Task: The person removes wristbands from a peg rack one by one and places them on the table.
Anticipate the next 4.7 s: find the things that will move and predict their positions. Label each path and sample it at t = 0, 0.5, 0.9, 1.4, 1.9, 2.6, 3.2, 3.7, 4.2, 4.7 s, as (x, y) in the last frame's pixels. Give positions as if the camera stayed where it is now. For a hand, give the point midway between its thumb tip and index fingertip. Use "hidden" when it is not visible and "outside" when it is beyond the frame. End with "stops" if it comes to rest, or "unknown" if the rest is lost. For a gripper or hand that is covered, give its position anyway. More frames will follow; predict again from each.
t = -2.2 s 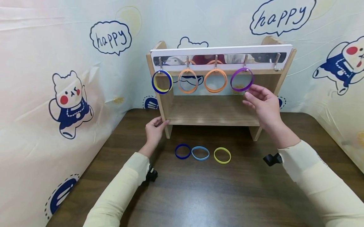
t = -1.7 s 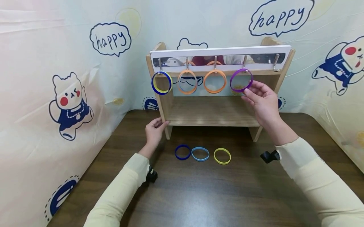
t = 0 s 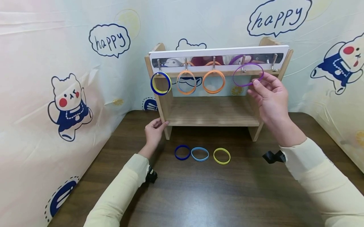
purple wristband: (249, 74) (250, 79) (249, 87) (243, 105) (237, 122) (239, 141) (243, 150) (243, 154) stops
right hand: (250, 76) (254, 79) (253, 87) (246, 104) (240, 121) (242, 139) (247, 147) (246, 152) (245, 154) (244, 155)

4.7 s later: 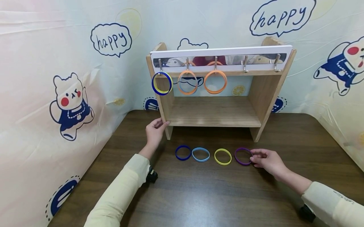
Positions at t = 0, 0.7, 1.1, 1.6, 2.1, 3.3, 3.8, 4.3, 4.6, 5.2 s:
right hand: (245, 156) (247, 155) (248, 147) (248, 129) (242, 112) (223, 88) (218, 86) (217, 86) (219, 85) (220, 81)

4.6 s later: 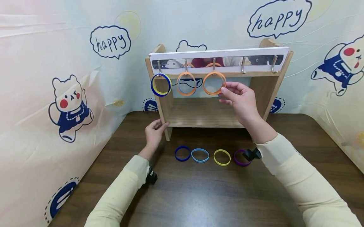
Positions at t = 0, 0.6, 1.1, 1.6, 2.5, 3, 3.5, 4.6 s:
orange wristband: (214, 83) (215, 82) (217, 78) (221, 82) (242, 100) (246, 111) (250, 124) (260, 144)
right hand: (217, 86) (218, 82) (220, 79) (227, 81) (247, 98) (250, 109) (254, 121) (264, 142)

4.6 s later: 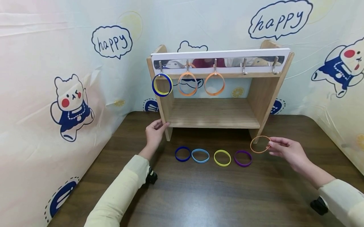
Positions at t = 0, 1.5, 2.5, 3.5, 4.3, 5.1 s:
orange wristband: (260, 144) (265, 159) stops
right hand: (264, 142) (268, 158) (267, 160) (268, 142) (247, 119) (224, 97)

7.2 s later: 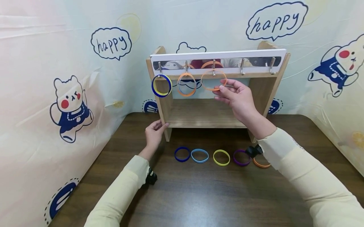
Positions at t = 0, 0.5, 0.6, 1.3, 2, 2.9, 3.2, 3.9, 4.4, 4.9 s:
orange wristband: (214, 79) (210, 93) (209, 100) (198, 133) (187, 162) (183, 173) stops
right hand: (215, 84) (212, 96) (210, 102) (200, 133) (189, 162) (183, 170) (183, 170) (181, 171) (182, 171) (184, 164)

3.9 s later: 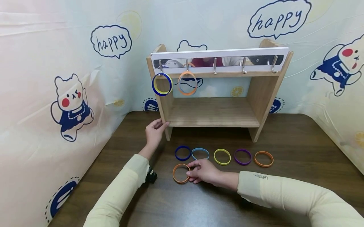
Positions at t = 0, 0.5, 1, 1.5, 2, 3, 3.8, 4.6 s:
right hand: (181, 171) (182, 171) (184, 163) (185, 144) (188, 121) (190, 92) (188, 89) (190, 87)

